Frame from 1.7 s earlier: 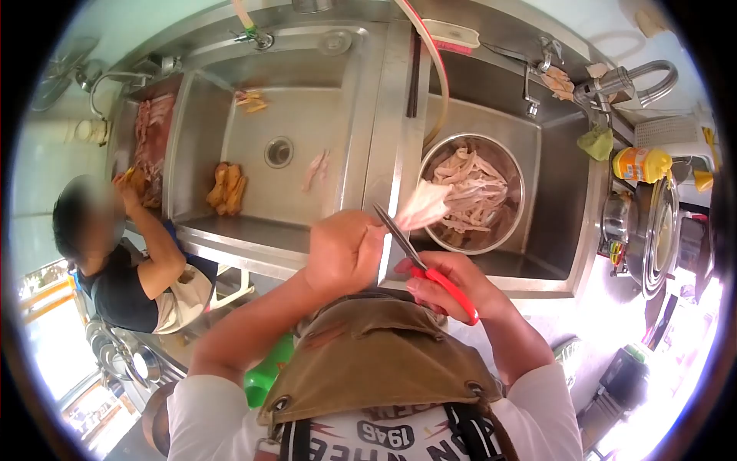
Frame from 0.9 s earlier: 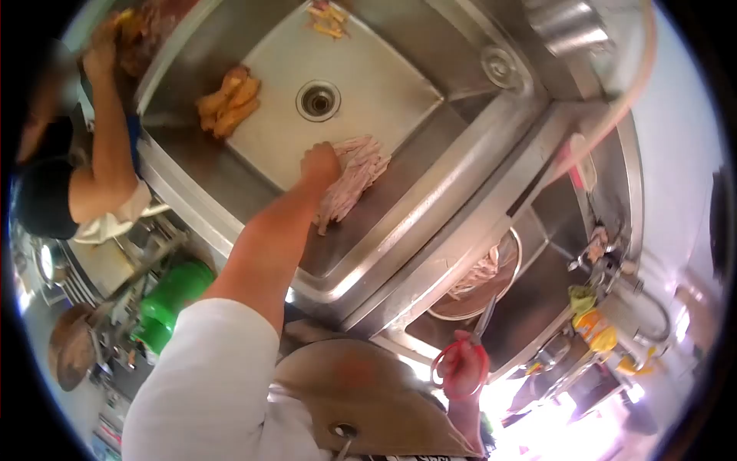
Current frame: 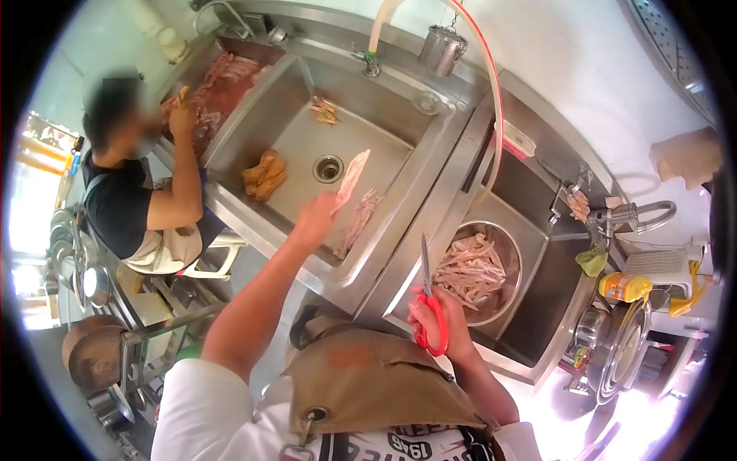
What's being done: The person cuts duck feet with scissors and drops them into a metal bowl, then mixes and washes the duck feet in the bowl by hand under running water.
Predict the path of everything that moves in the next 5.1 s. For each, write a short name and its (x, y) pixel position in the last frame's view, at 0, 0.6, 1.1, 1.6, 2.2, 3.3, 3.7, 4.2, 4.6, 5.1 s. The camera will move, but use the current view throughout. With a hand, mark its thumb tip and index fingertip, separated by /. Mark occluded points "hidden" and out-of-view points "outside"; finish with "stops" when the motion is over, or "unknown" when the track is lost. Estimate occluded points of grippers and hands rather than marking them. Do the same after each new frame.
red-handled scissors: (428, 297) (371, 311) (330, 285) (339, 277) (368, 275) (373, 279) (373, 277) (373, 281) (368, 274) (386, 255)
pale duck foot: (350, 181) (352, 207) (329, 190) (327, 188) (365, 201) (374, 203) (371, 200) (382, 219) (388, 235) (396, 240)
left hand: (332, 194)/(340, 203) (322, 220)/(326, 232) (303, 218)/(302, 224) (308, 218)/(305, 216) (322, 219)/(325, 213) (337, 226)/(329, 229) (337, 220)/(327, 223) (328, 235)/(327, 230) (336, 256)/(343, 248) (348, 251)/(342, 248)
right hand: (414, 304)/(412, 294) (350, 323)/(354, 308) (309, 289)/(317, 286) (321, 284)/(325, 279) (350, 282)/(351, 279) (360, 287)/(351, 283) (361, 287)/(352, 284) (360, 288)/(350, 285) (350, 277)/(349, 280) (373, 254)/(362, 267)

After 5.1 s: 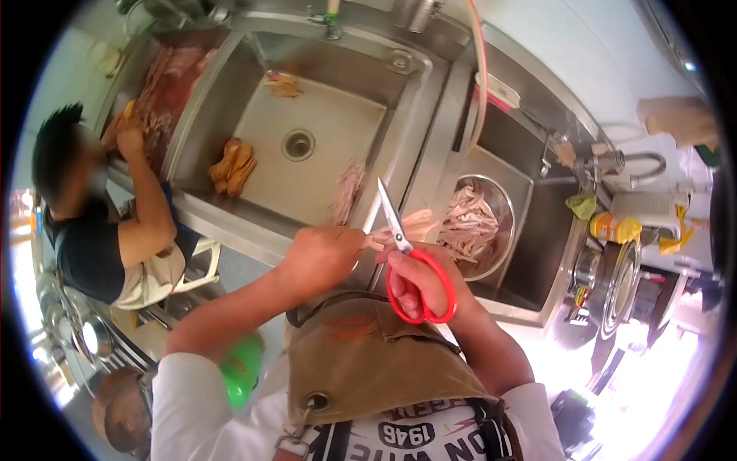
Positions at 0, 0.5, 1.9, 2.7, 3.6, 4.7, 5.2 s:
red-handled scissors: (408, 254) (472, 251) (419, 237) (423, 253) (402, 309) (317, 153) (366, 289)
pale duck foot: (409, 228) (453, 226) hidden hidden hidden hidden hidden
pale duck foot: hidden hidden (353, 171) (365, 220) (361, 219) (276, 182) (327, 200)
left hand: (359, 251)/(352, 249) (418, 234)/(417, 232) (352, 199)/(346, 203) (334, 243)/(335, 236) (339, 255)/(333, 268) (275, 223)/(281, 237) (304, 238)/(300, 246)
right hand: (395, 257)/(382, 269) (472, 248)/(457, 274) (403, 240)/(404, 237) (412, 255)/(395, 252) (385, 329)/(386, 319) (291, 160)/(303, 154) (354, 309)/(357, 300)

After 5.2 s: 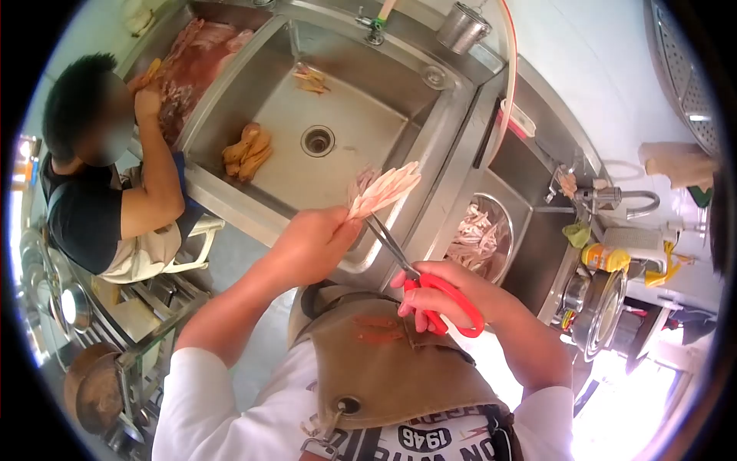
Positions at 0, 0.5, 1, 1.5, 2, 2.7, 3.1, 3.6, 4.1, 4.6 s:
red-handled scissors: (416, 279) (420, 286) (421, 287) (461, 243) (504, 255) (497, 298) (502, 258) (454, 272) (438, 294) (432, 294)
pale duck foot: (385, 190) (396, 203) (416, 227) (428, 237) (477, 242) hidden hidden hidden hidden hidden
pale duck foot: hidden hidden hidden hidden hidden hidden hidden (386, 173) (410, 210) (421, 210)
left hand: (358, 224)/(346, 233) (366, 234)/(350, 237) (385, 269)/(374, 265) (394, 259)/(384, 260) (451, 259)/(447, 262) (351, 207)/(346, 205) (351, 217)/(348, 214) (378, 208)/(368, 199) (371, 221)/(371, 232) (388, 233)/(391, 228)
right hand: (407, 296)/(400, 290) (414, 299)/(403, 297) (414, 303)/(401, 302) (453, 244)/(439, 271) (500, 254)/(480, 262) (496, 292)/(484, 293) (499, 257)/(489, 258) (445, 285)/(431, 271) (429, 311)/(415, 297) (424, 312)/(416, 297)

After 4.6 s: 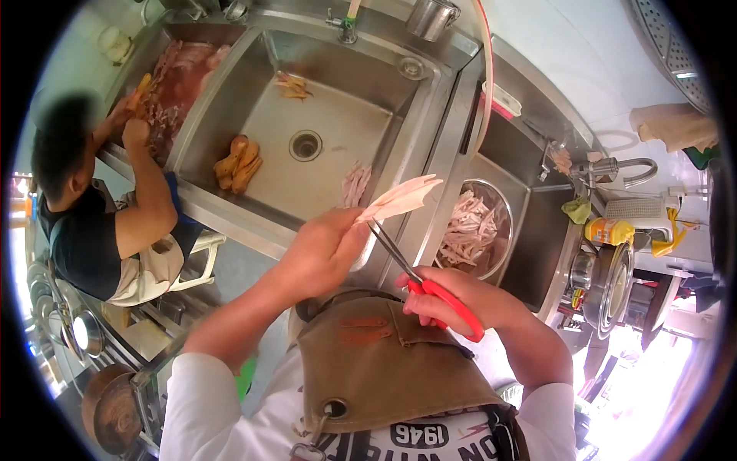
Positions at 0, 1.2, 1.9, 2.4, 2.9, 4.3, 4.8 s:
red-handled scissors: (420, 284) (422, 282) (431, 274) (426, 249) (487, 241) (458, 253) (407, 207)
pale duck foot: (398, 199) (411, 207) (438, 218) (426, 219) (456, 216) hidden hidden
pale duck foot: hidden hidden hidden hidden hidden (338, 164) (381, 199)
left hand: (366, 226)/(371, 221) (371, 245)/(360, 243) (393, 256)/(389, 257) (394, 246)/(383, 246) (426, 228)/(421, 236) (342, 179)/(331, 179) (369, 226)/(367, 203)
right hand: (412, 303)/(406, 289) (410, 301)/(397, 288) (429, 296)/(402, 274) (413, 250)/(416, 274) (487, 246)/(465, 262) (451, 256)/(442, 244) (403, 194)/(393, 199)

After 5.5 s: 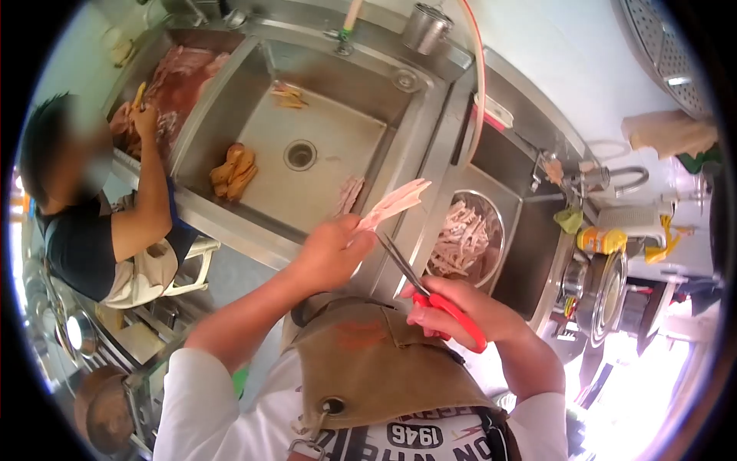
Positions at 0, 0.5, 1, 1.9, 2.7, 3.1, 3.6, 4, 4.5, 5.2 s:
red-handled scissors: (427, 295) (424, 288) (417, 291) (454, 247) (487, 272) (469, 239) (392, 217) (374, 202) (406, 291) (404, 289)
pale duck foot: (393, 204) (397, 208) (409, 225) (424, 250) hidden hidden hidden hidden hidden hidden
pale duck foot: hidden hidden hidden hidden hidden (350, 186) (365, 213) (355, 186) (367, 211) (371, 212)
left hand: (372, 234)/(356, 239) (371, 240)/(359, 244) (374, 264)/(360, 265) (397, 252)/(395, 265) (346, 201)/(341, 202) (347, 199)/(339, 197) (351, 209)/(353, 211) (346, 232)/(346, 235) (344, 241)/(332, 253) (350, 243)/(334, 254)
right hand: (416, 318)/(408, 302) (419, 303)/(407, 301) (413, 307)/(398, 306) (450, 249)/(447, 281) (484, 268)/(474, 271) (459, 240)/(452, 238) (371, 215)/(381, 191) (344, 194)/(350, 190) (396, 309)/(391, 300) (398, 309)/(390, 303)

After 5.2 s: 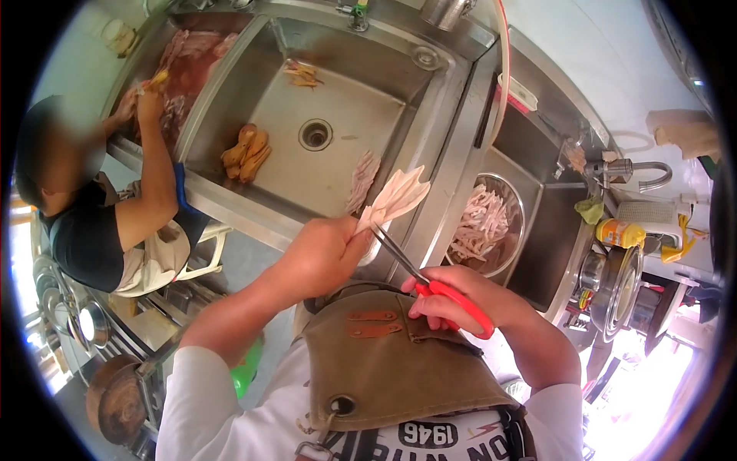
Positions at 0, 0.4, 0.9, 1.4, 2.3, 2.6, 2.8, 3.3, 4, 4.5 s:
red-handled scissors: (427, 284) (427, 287) (423, 279) (448, 242) (436, 285) (432, 282) (423, 272) (486, 265) (490, 242) (473, 231)
pale duck foot: (394, 199) (403, 202) (414, 216) (419, 223) (403, 202) (401, 199) (425, 214) (465, 217) hidden hidden
left hand: (370, 233)/(353, 244) (376, 245)/(356, 251) (390, 266)/(375, 269) (389, 254)/(372, 258) (366, 216)/(366, 230) (365, 217)/(358, 235) (385, 234)/(374, 248) (448, 245)/(439, 241) (373, 181)/(377, 164) (359, 209)/(357, 211)
right hand: (421, 305)/(412, 297) (418, 307)/(407, 296) (414, 297)/(405, 293) (437, 246)/(418, 256) (426, 306)/(416, 282) (422, 301)/(414, 283) (412, 289)/(405, 273) (475, 268)/(464, 257) (482, 244)/(475, 244) (463, 231)/(459, 232)

